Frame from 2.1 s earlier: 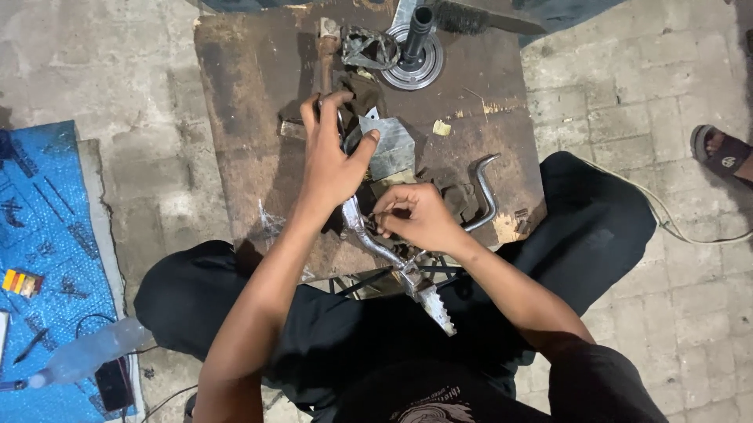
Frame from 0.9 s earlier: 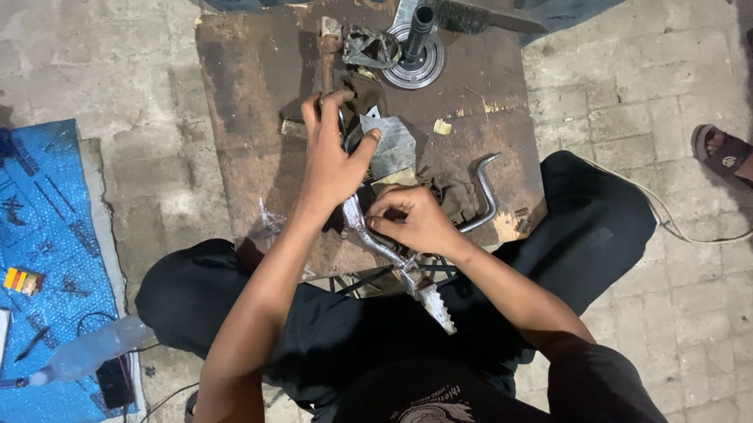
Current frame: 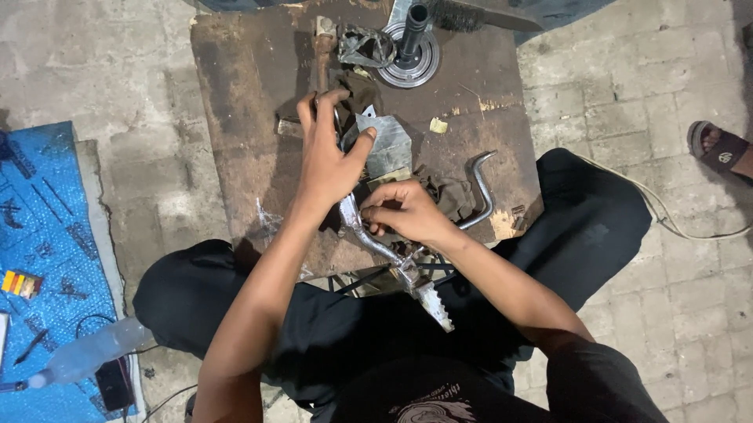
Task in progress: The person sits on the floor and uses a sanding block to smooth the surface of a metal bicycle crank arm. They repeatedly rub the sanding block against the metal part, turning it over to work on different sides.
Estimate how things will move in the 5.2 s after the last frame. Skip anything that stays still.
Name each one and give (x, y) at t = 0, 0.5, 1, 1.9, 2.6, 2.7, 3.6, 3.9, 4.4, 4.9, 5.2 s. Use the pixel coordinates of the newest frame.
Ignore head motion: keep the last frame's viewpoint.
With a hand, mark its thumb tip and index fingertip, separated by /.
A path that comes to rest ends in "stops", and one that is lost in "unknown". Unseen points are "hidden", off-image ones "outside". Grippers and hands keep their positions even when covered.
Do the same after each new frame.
left hand: (372, 133)/(349, 98) (371, 134)/(348, 97) (369, 130)/(348, 96) (368, 132)/(348, 97) (371, 133)/(349, 99) (371, 133)/(349, 99) (372, 133)/(348, 98) (372, 133)/(349, 97) (371, 133)/(349, 97) (366, 120)/(349, 96) (333, 107)/(343, 98)

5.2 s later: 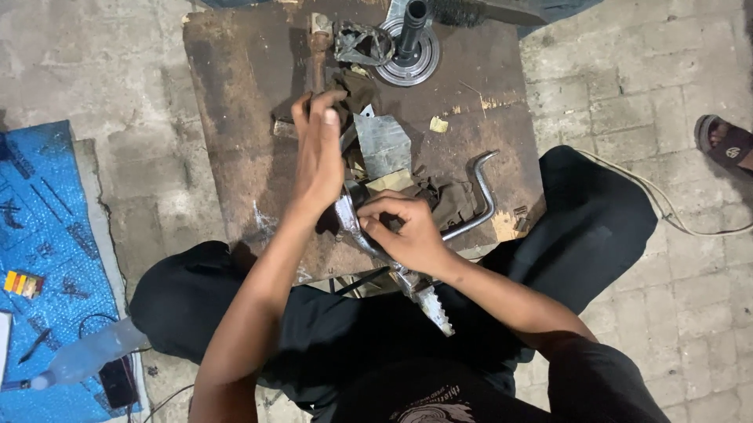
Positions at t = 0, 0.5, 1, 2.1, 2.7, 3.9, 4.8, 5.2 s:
metal crank arm with toothed foot peg: (345, 208) (341, 200) (341, 200) (337, 177) (332, 175) (343, 156) stops
small dark sanding piece: (359, 219) (360, 217) (368, 212) (377, 199) (370, 189) (350, 135) (348, 134) (350, 128)
left hand: (332, 106)/(342, 97) (299, 104)/(316, 88) (311, 116)/(314, 98) (325, 122)/(325, 98) (322, 124)/(323, 102) (331, 100)/(336, 62) stops
right hand: (364, 221)/(356, 218) (369, 222)/(363, 211) (375, 212)/(369, 204) (383, 201)/(380, 194) (375, 186)/(373, 184) (354, 135)/(352, 124) (354, 130)/(347, 132) (357, 126)/(351, 129)

